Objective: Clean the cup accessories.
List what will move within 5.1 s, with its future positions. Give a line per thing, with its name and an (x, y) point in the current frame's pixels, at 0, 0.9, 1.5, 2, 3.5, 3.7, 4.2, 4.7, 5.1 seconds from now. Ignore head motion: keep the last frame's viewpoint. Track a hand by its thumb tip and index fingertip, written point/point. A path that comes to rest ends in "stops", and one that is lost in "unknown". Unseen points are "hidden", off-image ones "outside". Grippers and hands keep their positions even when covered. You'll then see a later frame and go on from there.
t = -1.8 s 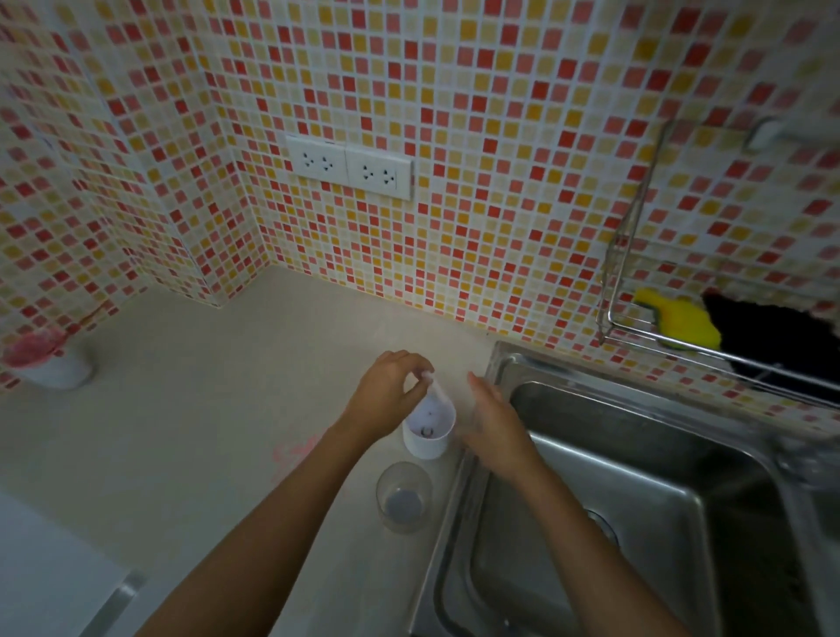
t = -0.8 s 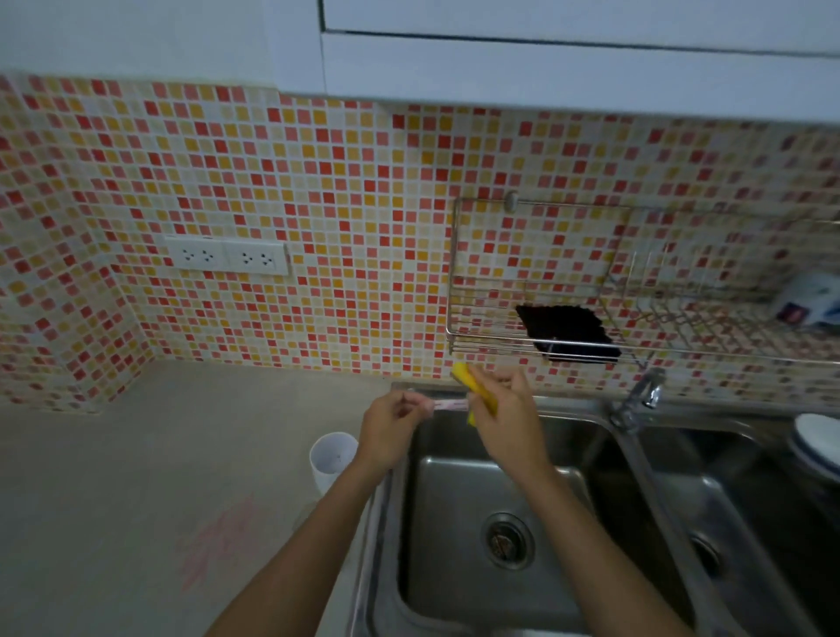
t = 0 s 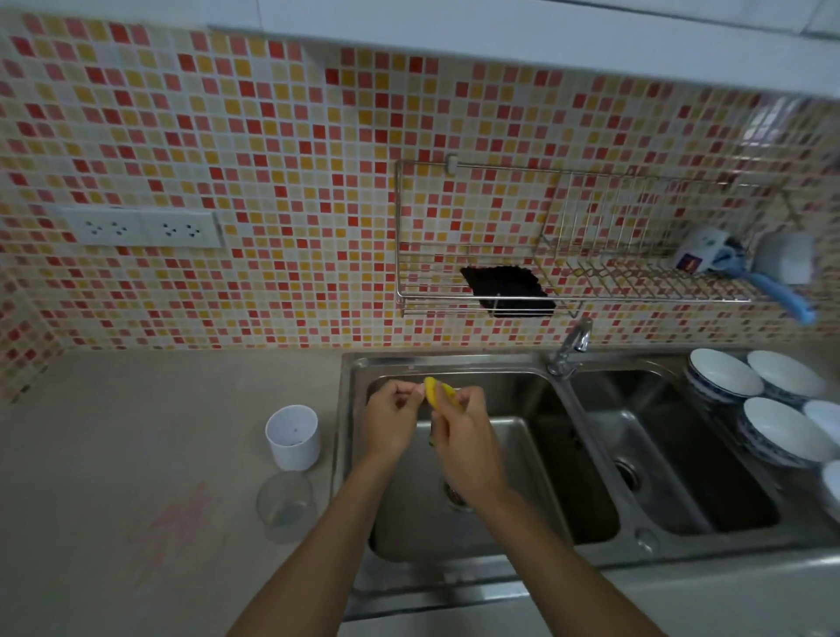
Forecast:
small white tube: hidden (507, 377) (509, 381) (523, 380) (533, 384) (538, 386) (571, 378) (571, 383) (559, 381)
yellow sponge: (437, 391) (521, 371) (526, 375) (533, 374) (555, 386) (561, 386) (563, 378) (590, 433) (575, 418)
left hand: (422, 386)/(423, 393) (500, 381)/(498, 377) (503, 379)/(499, 379) (516, 385)/(518, 378) (519, 370)/(530, 389) (523, 372)/(523, 386) (568, 373)/(570, 368) (568, 375)/(570, 369) (553, 373)/(555, 364)
right hand: (436, 412)/(433, 374) (523, 382)/(515, 362) (525, 396)/(521, 367) (532, 385)/(527, 370) (548, 400)/(551, 375) (563, 399)/(562, 378) (568, 385)/(562, 367) (595, 426)/(588, 410) (570, 400)/(566, 403)

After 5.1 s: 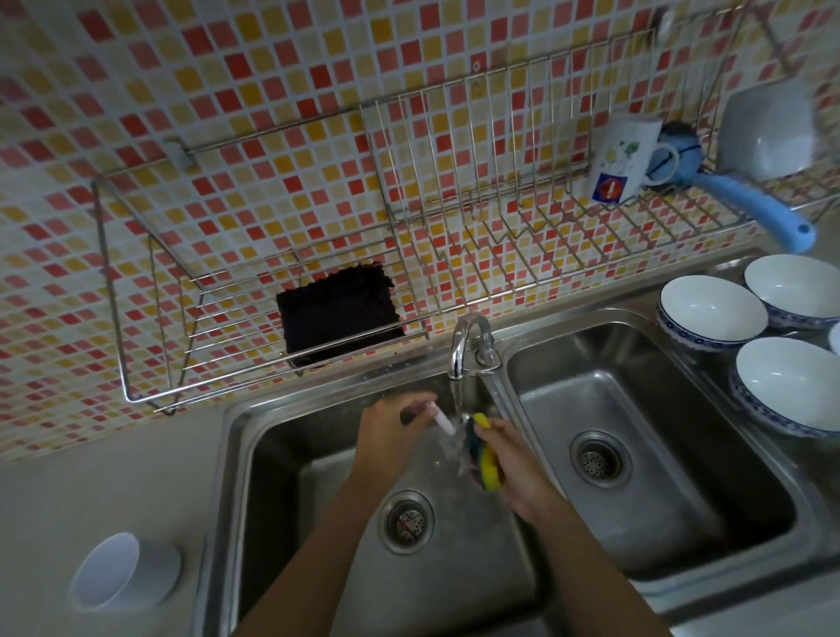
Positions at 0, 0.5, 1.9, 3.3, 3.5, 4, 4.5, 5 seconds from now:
small white tube: (441, 419) (357, 483) (317, 516) (381, 446) (341, 471) (247, 465) (116, 537) (102, 550)
yellow sponge: (483, 452) (462, 425) (473, 433) (487, 426) (472, 432) (192, 300) (222, 325) (244, 343)
left hand: (430, 410)/(434, 395) (341, 475)/(341, 464) (303, 505)/(300, 499) (375, 442)/(375, 442) (336, 463)/(336, 463) (236, 453)/(230, 449) (95, 531)/(91, 534) (56, 576)/(59, 578)
right hand: (475, 428)/(474, 428) (458, 414)/(449, 422) (460, 445)/(466, 444) (484, 427)/(490, 423) (464, 438)/(472, 440) (182, 318)/(190, 282) (163, 339)/(178, 341) (91, 625)/(131, 515)

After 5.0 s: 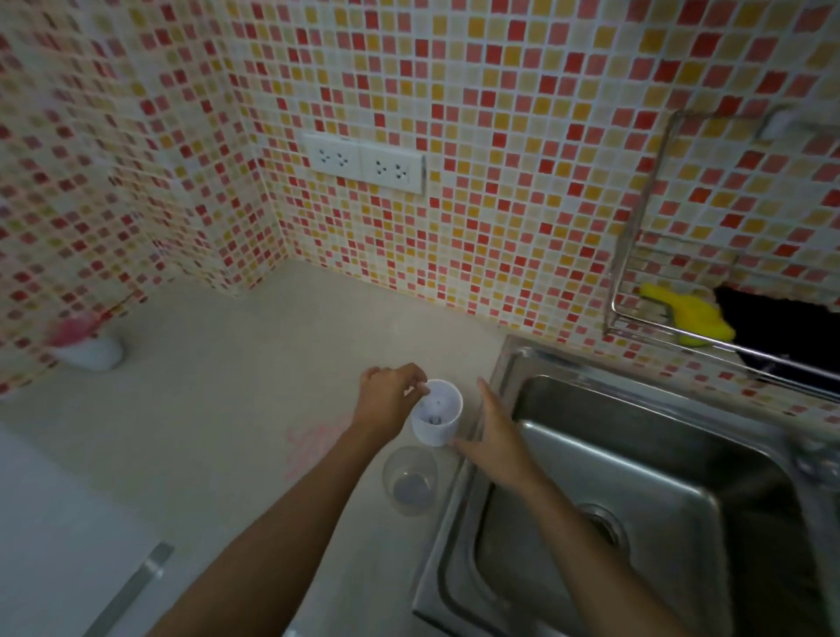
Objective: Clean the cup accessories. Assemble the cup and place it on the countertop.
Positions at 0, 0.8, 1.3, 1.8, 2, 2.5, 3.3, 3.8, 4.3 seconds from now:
white cup-shaped cover: (436, 412) (444, 406) (445, 457) (400, 452) (393, 457) (395, 464) (417, 475) stops
clear plastic cup: (411, 481) (411, 481) (408, 468) (398, 481) (397, 484) (396, 491) hidden hidden hidden
small white tube: (487, 396) (429, 391) hidden hidden hidden hidden hidden hidden hidden
left hand: (428, 386)/(422, 388) (429, 389)/(439, 377) (413, 507)/(404, 442) (427, 493)/(406, 430) (432, 483)/(408, 431) (425, 488)/(408, 444) (375, 437)/(354, 399) (736, 310)/(717, 226) (839, 245)/(797, 172)
right hand: (438, 438)/(476, 379) (420, 430)/(448, 382) (447, 491)/(450, 421) (380, 429)/(404, 416) (389, 417)/(399, 423) (402, 427)/(403, 429) (514, 510)/(550, 473) outside outside

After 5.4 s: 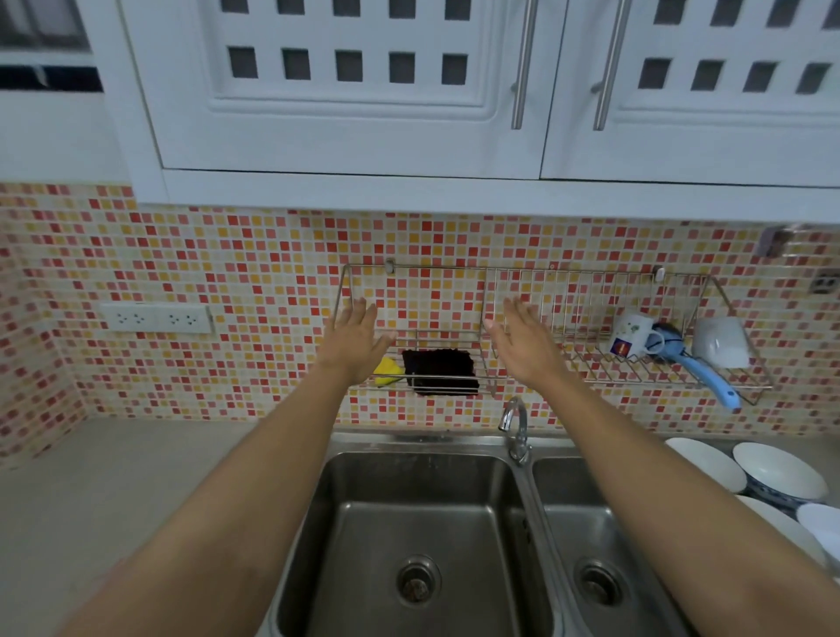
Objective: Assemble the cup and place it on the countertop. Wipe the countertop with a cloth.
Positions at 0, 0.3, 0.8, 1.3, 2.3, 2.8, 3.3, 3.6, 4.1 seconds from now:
white cup-shaped cover: (200, 546) (200, 546) (200, 546) (200, 546) (200, 546) (201, 537) (126, 518) outside outside
black cloth: (440, 370) (440, 370) (440, 370) (432, 371) (423, 365) (306, 546) (219, 618) (222, 564) (201, 549)
left hand: (391, 330)/(371, 301) (357, 336)/(355, 315) (319, 346)/(317, 323) (367, 396)/(358, 355) (295, 434)/(276, 393) (216, 571)/(200, 526) (153, 544)/(129, 504) (12, 557)/outside outside
right hand: (489, 319)/(505, 299) (477, 339)/(490, 323) (437, 340)/(447, 324) (418, 367)/(424, 381) (417, 335)/(413, 338) (285, 516)/(288, 515) outside/(175, 601) (165, 588)/(169, 549) (143, 558)/(162, 529)

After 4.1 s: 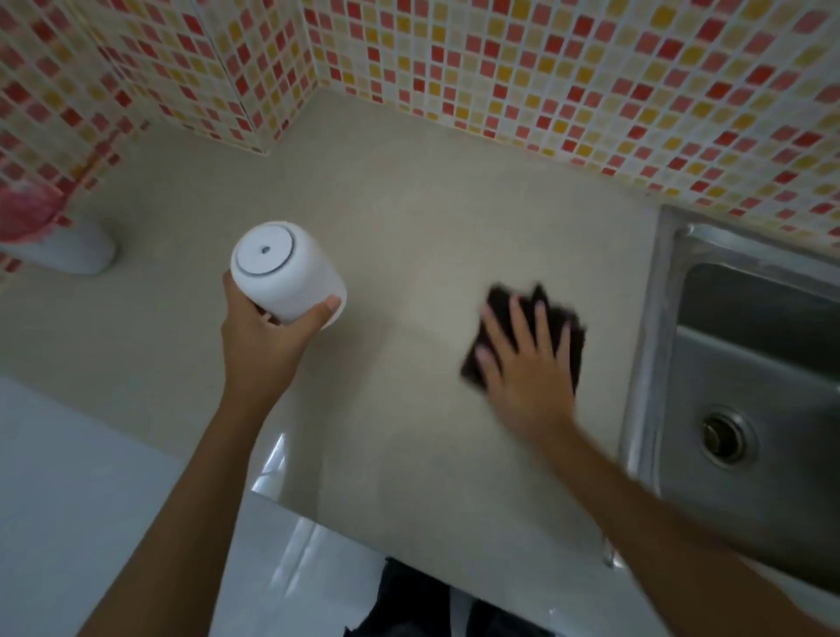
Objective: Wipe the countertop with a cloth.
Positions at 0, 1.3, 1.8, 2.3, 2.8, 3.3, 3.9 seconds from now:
white cup-shaped cover: (286, 272) (330, 221) (310, 216) (322, 216) (334, 204) (459, 236) (479, 272)
black cloth: (525, 343) (562, 263) (381, 343) (549, 404) (514, 226) (542, 476) (582, 330)
left hand: (334, 301)/(257, 245) (360, 248)/(298, 198) (340, 238)/(281, 202) (355, 230)/(306, 198) (365, 235)/(310, 193) (482, 278)/(434, 215) (501, 313)/(459, 245)
right hand: (483, 349)/(491, 310) (516, 262)/(535, 231) (335, 369)/(336, 321) (491, 417)/(512, 368) (464, 234)/(478, 202) (479, 512)/(484, 443) (529, 339)/(548, 298)

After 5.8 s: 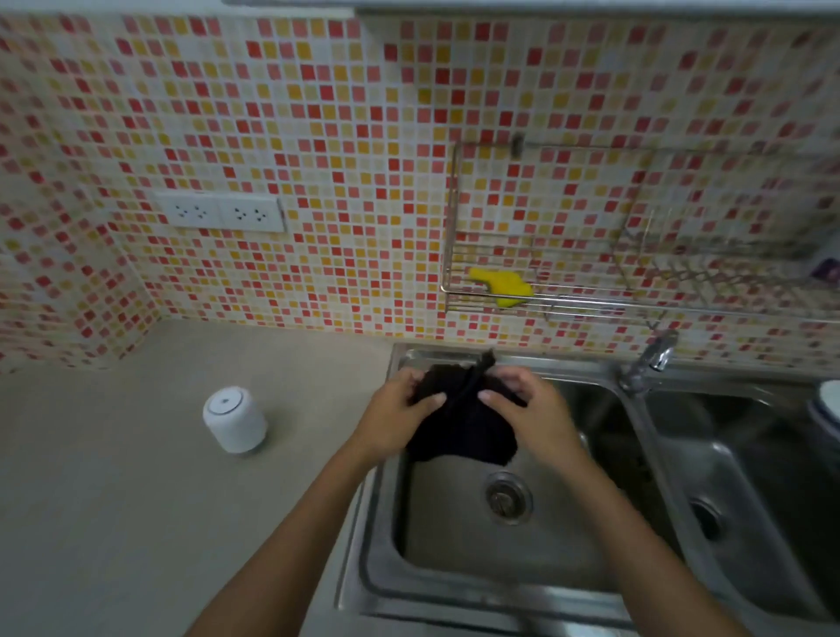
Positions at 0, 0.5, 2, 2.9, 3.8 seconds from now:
yellow sponge: (503, 285) (503, 285) (516, 258) (508, 271) (522, 270)
black cloth: (463, 414) (603, 265) (580, 291) (573, 286) (589, 282)
left hand: (442, 398)/(431, 395) (572, 238)/(552, 226) (529, 273)/(509, 244) (524, 298)/(489, 261) (542, 301)/(506, 261)
right hand: (480, 396)/(485, 380) (631, 230)/(636, 217) (584, 276)/(580, 271) (584, 280)/(576, 268) (602, 281)/(601, 311)

